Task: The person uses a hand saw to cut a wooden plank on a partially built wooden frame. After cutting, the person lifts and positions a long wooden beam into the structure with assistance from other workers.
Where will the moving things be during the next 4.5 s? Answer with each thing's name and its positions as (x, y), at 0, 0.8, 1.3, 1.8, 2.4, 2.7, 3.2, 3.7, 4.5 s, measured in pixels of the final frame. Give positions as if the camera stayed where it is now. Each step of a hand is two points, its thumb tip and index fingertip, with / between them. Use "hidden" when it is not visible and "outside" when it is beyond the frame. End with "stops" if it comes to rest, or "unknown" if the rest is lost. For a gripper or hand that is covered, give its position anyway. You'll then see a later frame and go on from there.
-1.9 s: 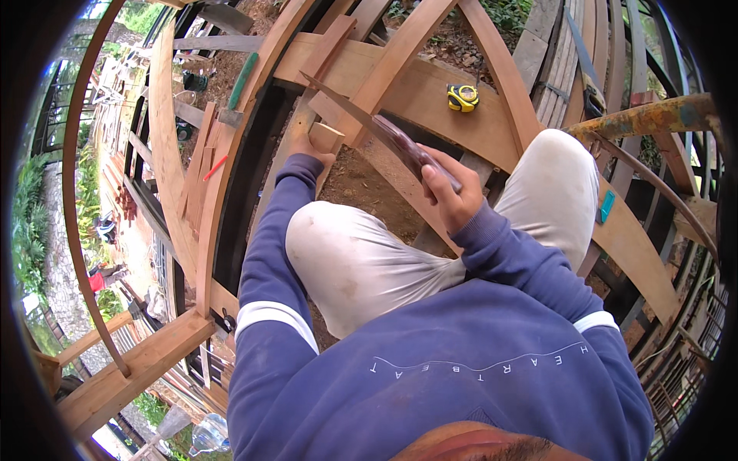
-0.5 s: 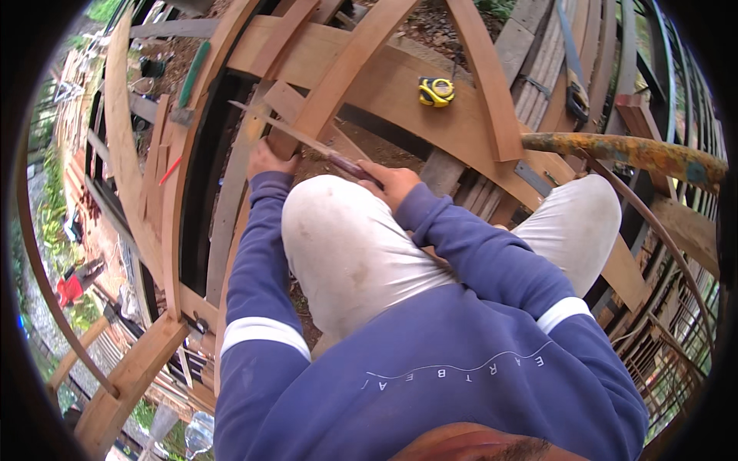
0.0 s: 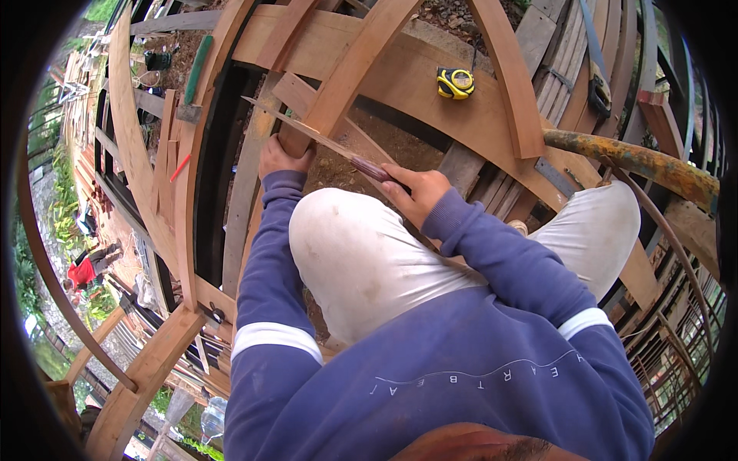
right hand: (391, 190)/(391, 170) (397, 189)/(396, 171) (403, 191)/(402, 172) (399, 191)/(400, 173) (406, 198)/(405, 179) (404, 191)/(403, 173) stops

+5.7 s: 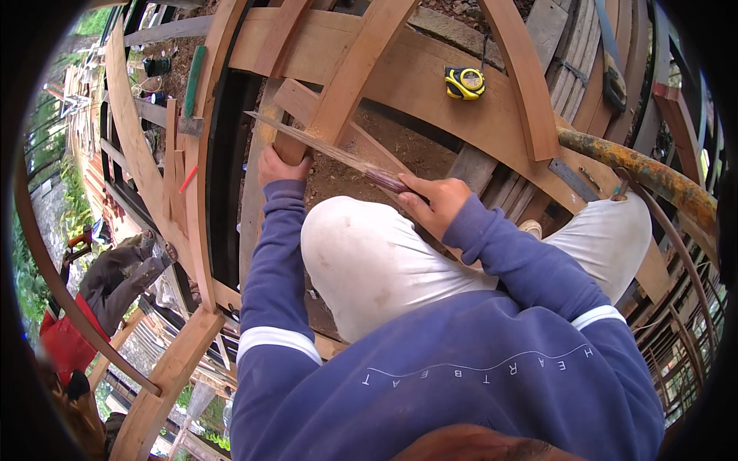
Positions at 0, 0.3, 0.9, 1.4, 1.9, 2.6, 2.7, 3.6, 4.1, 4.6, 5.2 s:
hand saw with dark wooden handle: (336, 153) (346, 159) (358, 168) (341, 153) (367, 156) (354, 89) (352, 88) (347, 83) (316, 74) (312, 82) (307, 88)
long narrow wooden plank: (259, 230) (260, 230) (262, 235) (260, 233) (261, 277) (262, 272) (260, 271) (264, 273) (271, 277) (274, 276) (269, 282)
left hand: (307, 151)/(278, 146) (307, 152)/(276, 148) (308, 152)/(278, 148) (308, 149)/(277, 145) (317, 145)/(284, 138) (315, 131)/(279, 126) (315, 131)/(279, 126) (315, 127)/(278, 122) (331, 136)/(297, 124) (335, 138)/(301, 122) (333, 141)/(297, 127)
right hand: (413, 201)/(411, 181) (416, 206)/(414, 185) (425, 208)/(422, 189) (416, 202)/(415, 184) (425, 186)/(421, 167) (431, 134)/(426, 116) (431, 134)/(426, 115) (413, 116)/(409, 104) (379, 100)/(378, 85) (386, 105)/(380, 91) (379, 115)/(372, 103)

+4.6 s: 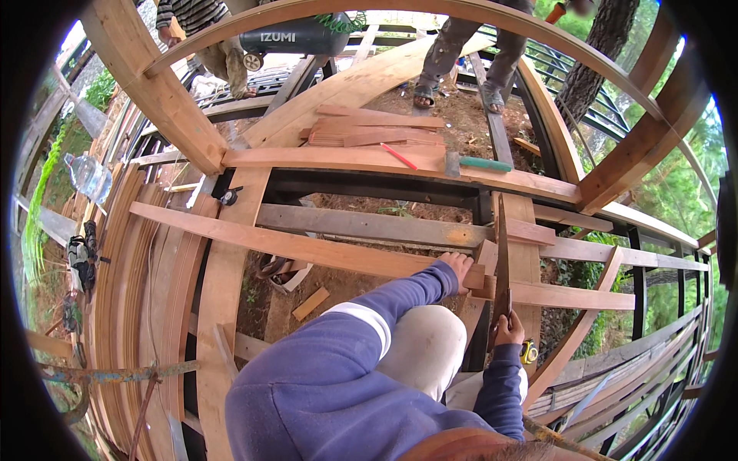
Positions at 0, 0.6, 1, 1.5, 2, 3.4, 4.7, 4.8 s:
hand saw with dark wooden handle: (503, 265) (506, 266) (506, 268) (504, 267) (504, 267) (507, 276) (485, 315) (481, 324)
long narrow wooden plank: (304, 249) (307, 247) (307, 246) (304, 246) (303, 245) (329, 248) (359, 251) (358, 251)
left hand: (464, 290)/(469, 261) (463, 290)/(466, 259) (463, 288)/(466, 259) (466, 288)/(469, 258) (466, 288)/(469, 257) (461, 284)/(463, 255) (455, 280)/(460, 252) (454, 279)/(459, 252)
right hand: (502, 318)/(506, 310) (501, 317)/(503, 310) (502, 318)/(505, 310) (503, 316)/(505, 308) (503, 316)/(504, 309) (499, 318)/(505, 310) (478, 357)/(483, 349) (477, 360)/(481, 352)

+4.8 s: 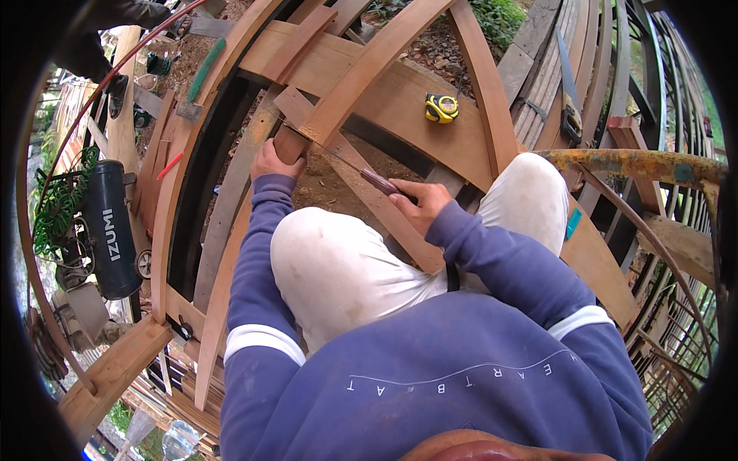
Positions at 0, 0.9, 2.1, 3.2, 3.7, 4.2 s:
hand saw with dark wooden handle: (348, 165) (346, 166) (355, 174) (367, 106) (360, 43) hidden
long narrow wooden plank: (227, 259) (229, 254) (229, 249) (227, 253) (234, 303) (246, 287)
left hand: (301, 156)/(274, 138) (300, 158)/(273, 141) (297, 155)/(271, 139) (296, 156)/(267, 142) (306, 173)/(272, 149) (311, 293)/(291, 261)
right hand: (390, 193)/(389, 177) (383, 191)/(380, 178) (394, 201)/(393, 189) (409, 166)/(412, 145) (410, 94)/(401, 69) (450, 56)/(443, 36)

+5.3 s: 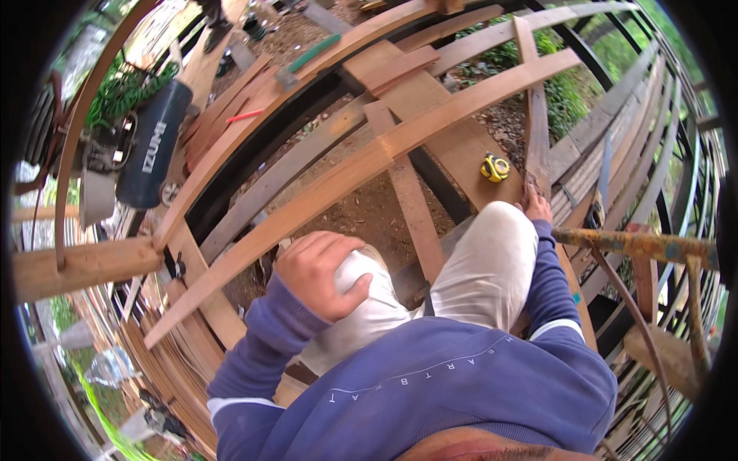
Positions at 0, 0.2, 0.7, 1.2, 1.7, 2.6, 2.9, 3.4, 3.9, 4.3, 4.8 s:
hand saw with dark wooden handle: (536, 150) (534, 147) (537, 116) stops
left hand: (367, 277)/(358, 247) (383, 270)/(375, 258) (363, 334)/(361, 329) (325, 408)/(327, 398) (297, 407)/(300, 401) (306, 445)/(312, 437) (291, 457)/(300, 451) (215, 428)/(223, 424) (208, 433)/(217, 431) (186, 435)/(193, 436) (130, 389)/(133, 389)
right hand: (518, 206)/(531, 183) (530, 206)/(538, 186) (499, 237)/(502, 233) (400, 185)/(415, 190) (334, 211)/(349, 206) (465, 162)/(465, 152) (250, 257)/(262, 245) (229, 278)/(237, 266) (124, 265)/(131, 263) (145, 271)/(154, 266) (166, 349)/(181, 347)

